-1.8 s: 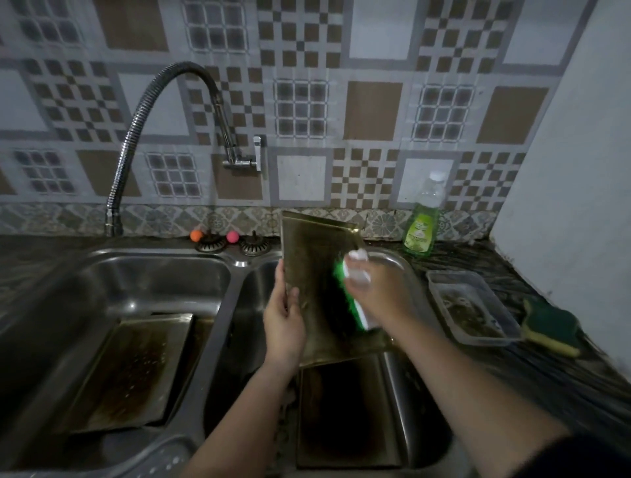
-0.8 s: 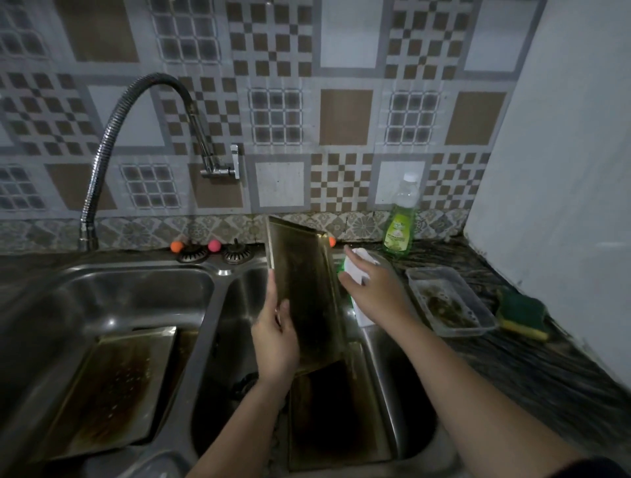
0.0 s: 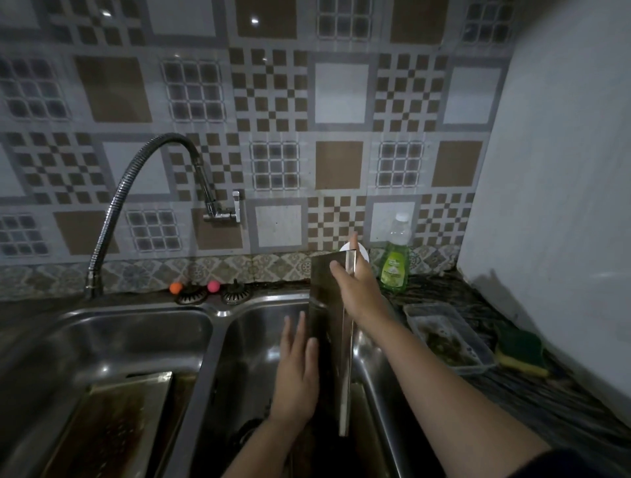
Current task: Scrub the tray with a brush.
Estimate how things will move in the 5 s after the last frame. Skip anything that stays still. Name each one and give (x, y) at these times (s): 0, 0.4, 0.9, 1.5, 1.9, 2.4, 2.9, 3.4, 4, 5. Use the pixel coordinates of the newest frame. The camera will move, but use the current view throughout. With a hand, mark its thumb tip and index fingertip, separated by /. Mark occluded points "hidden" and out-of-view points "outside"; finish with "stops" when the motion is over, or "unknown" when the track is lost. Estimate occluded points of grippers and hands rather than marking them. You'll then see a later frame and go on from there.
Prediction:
white scrub brush with green bristles: (355, 256) (372, 261) (375, 283) (305, 273) (313, 292) (313, 331) (282, 246) (223, 286) (166, 344) (132, 392)
stained metal baking tray: (332, 335) (341, 355) (334, 338) (322, 328) (301, 330) (241, 329) (217, 289) (158, 380) (90, 431) (85, 460)
left hand: (312, 336)/(302, 309) (301, 344)/(288, 320) (297, 335)/(281, 312) (292, 319)/(279, 287) (271, 326)/(254, 297) (217, 328)/(196, 298) (203, 343)/(198, 299) (146, 358)/(148, 324) (49, 407)/(58, 378) (70, 453)/(52, 417)
right hand: (334, 259)/(354, 229) (363, 267)/(375, 245) (364, 270)/(378, 231) (297, 258)/(310, 221) (304, 274)/(319, 239) (302, 315)/(317, 277) (225, 231)/(283, 203) (201, 281)/(235, 260) (156, 343)/(170, 290) (123, 390)/(132, 341)

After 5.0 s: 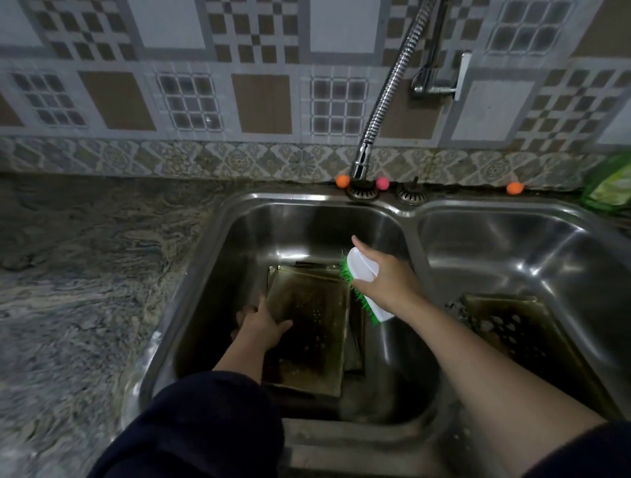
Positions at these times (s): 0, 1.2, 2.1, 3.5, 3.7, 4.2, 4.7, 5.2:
white scrub brush with green bristles: (364, 281) outside outside (597, 228) (578, 185) (552, 170) (603, 168) (618, 187)
metal baking tray with dark burnt center: (527, 345) (527, 345) (530, 349) (584, 262) (572, 241) (553, 228) (575, 221) (588, 239)
left hand: (290, 322)/(260, 290) (529, 347)/(505, 340) (499, 337)/(485, 309) (552, 253)/(545, 211) (537, 225)/(532, 185) (517, 212)/(514, 167) (536, 212)/(538, 163) (558, 230)/(556, 186)
right hand: (354, 278)/(354, 231) outside outside (586, 230)/(601, 177) (566, 182)/(586, 127) (542, 161)/(572, 106) (601, 151)/outside (613, 166)/outside

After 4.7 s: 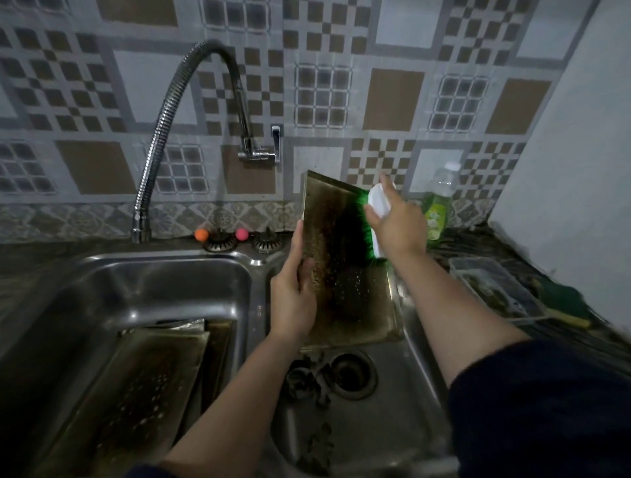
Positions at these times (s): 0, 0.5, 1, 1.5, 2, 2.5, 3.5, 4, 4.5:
white scrub brush with green bristles: (375, 219) (390, 233) (417, 223) (425, 238) (433, 256) (380, 248) (372, 222) (365, 245) (366, 221)
metal baking tray with dark burnt center: (348, 266) (367, 279) (383, 248) (372, 283) (344, 305) (385, 284) (377, 279) (322, 277) (301, 268)
left hand: (307, 262)/(298, 222) (332, 276)/(322, 238) (375, 294)/(367, 245) (324, 277)/(314, 258) (294, 291)/(283, 271) (342, 275)/(324, 249) (328, 269)/(306, 240) (296, 272)/(276, 235) (252, 268)/(258, 247)
right hand: (368, 206)/(386, 172) (381, 217)/(400, 184) (359, 215)/(402, 193) (402, 200)/(400, 202) (414, 209)/(411, 204) (372, 242)/(378, 189) (366, 200)/(378, 157) (334, 223)/(349, 192) (340, 203)/(329, 209)

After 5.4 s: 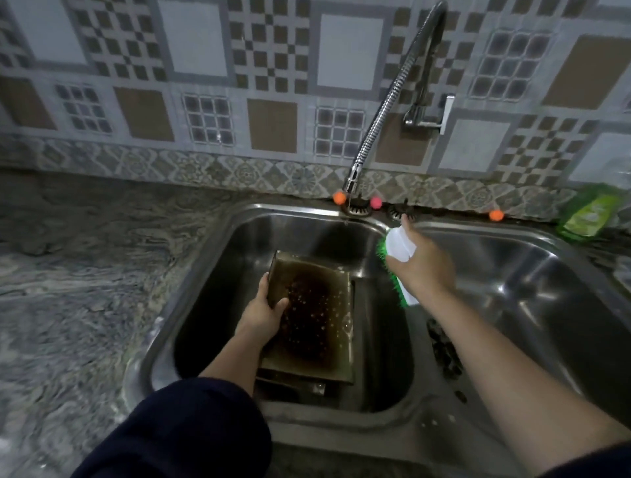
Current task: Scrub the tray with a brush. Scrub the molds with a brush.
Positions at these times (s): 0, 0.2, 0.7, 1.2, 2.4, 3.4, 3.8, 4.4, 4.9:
white scrub brush with green bristles: (397, 262) (386, 276) (392, 283) (509, 299) (607, 281) (611, 294) (602, 301) (591, 287) (514, 269)
flower-shaped metal mold: (437, 328) (437, 328) (437, 328) (437, 328) (489, 305) (563, 298) (550, 281) (535, 280) (464, 270)
left hand: (285, 296)/(265, 269) (284, 305)/(263, 278) (288, 313)/(272, 293) (438, 281)/(435, 260) (504, 305)/(486, 302) (577, 288)/(587, 294) (563, 274)/(564, 279) (558, 299)/(552, 269) (495, 287)/(476, 261)
right hand: (386, 255)/(404, 210) (376, 271)/(388, 227) (379, 286)/(394, 234) (499, 302)/(510, 267) (601, 277)/(611, 243) (608, 296)/(615, 262) (598, 297)/(601, 271) (589, 294)/(582, 251) (513, 283)/(503, 240)

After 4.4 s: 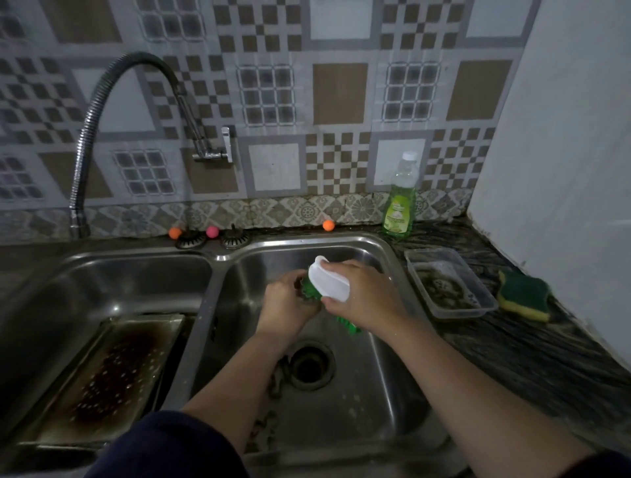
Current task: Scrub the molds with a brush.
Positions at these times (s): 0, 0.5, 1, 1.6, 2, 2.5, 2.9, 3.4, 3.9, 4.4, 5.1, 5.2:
white scrub brush with green bristles: (328, 288) (254, 284) (190, 291) (223, 307) (270, 308) (302, 327) (325, 329) (423, 250) (407, 265) (357, 285) (344, 288) (346, 283)
flower-shaped metal mold: (305, 287) (236, 290) (145, 322) (133, 344) (132, 364) stops
rounded metal ring mold: (251, 366) (251, 366) (251, 366) (251, 366) (251, 366) (261, 360) (269, 355) (341, 287) (352, 294) (340, 296) (316, 282) (319, 283)
left hand: (318, 302)/(315, 275) (258, 302)/(244, 280) (156, 325)/(143, 316) (139, 347)/(131, 329) (221, 301)/(229, 288) (269, 382)/(261, 344) (274, 371)/(270, 341) (358, 303)/(330, 277) (368, 309)/(343, 280) (351, 306)/(336, 279) (314, 264)/(341, 275) (319, 267)/(342, 276)
right hand: (324, 295)/(322, 255) (249, 298)/(245, 258) (180, 297)/(193, 261) (212, 318)/(230, 277) (257, 317)/(279, 279) (298, 334)/(302, 302) (317, 337)/(323, 301) (416, 259)/(428, 228) (399, 272)/(407, 239) (356, 297)/(353, 260) (341, 297)/(346, 260) (340, 293)/(345, 256)

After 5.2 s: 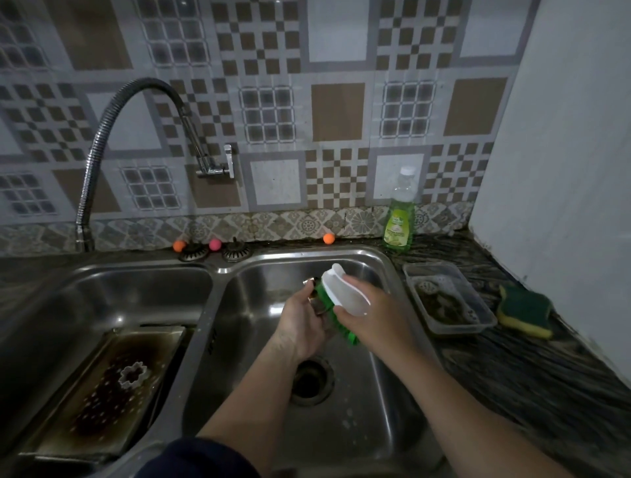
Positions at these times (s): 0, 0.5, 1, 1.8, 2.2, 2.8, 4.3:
white scrub brush with green bristles: (341, 299) (331, 292) (329, 295) (228, 287) (192, 285) (199, 309) (330, 330)
rounded metal ring mold: (315, 298) (308, 303) (296, 287) (186, 284) (125, 301) (110, 365) (134, 364)
small shaped metal mold: (274, 395) (274, 395) (274, 395) (274, 395) (274, 395) (274, 395) (289, 369)
left hand: (315, 282)/(338, 291) (312, 285)/(329, 292) (303, 277)/(298, 284) (215, 272)/(207, 285) (172, 307)/(150, 287) (138, 372)/(127, 334) (295, 373)/(285, 368)
right hand: (335, 308)/(341, 271) (326, 302)/(333, 265) (324, 306)/(330, 266) (219, 285)/(238, 256) (182, 285)/(198, 260) (190, 316)/(206, 287) (326, 343)/(332, 304)

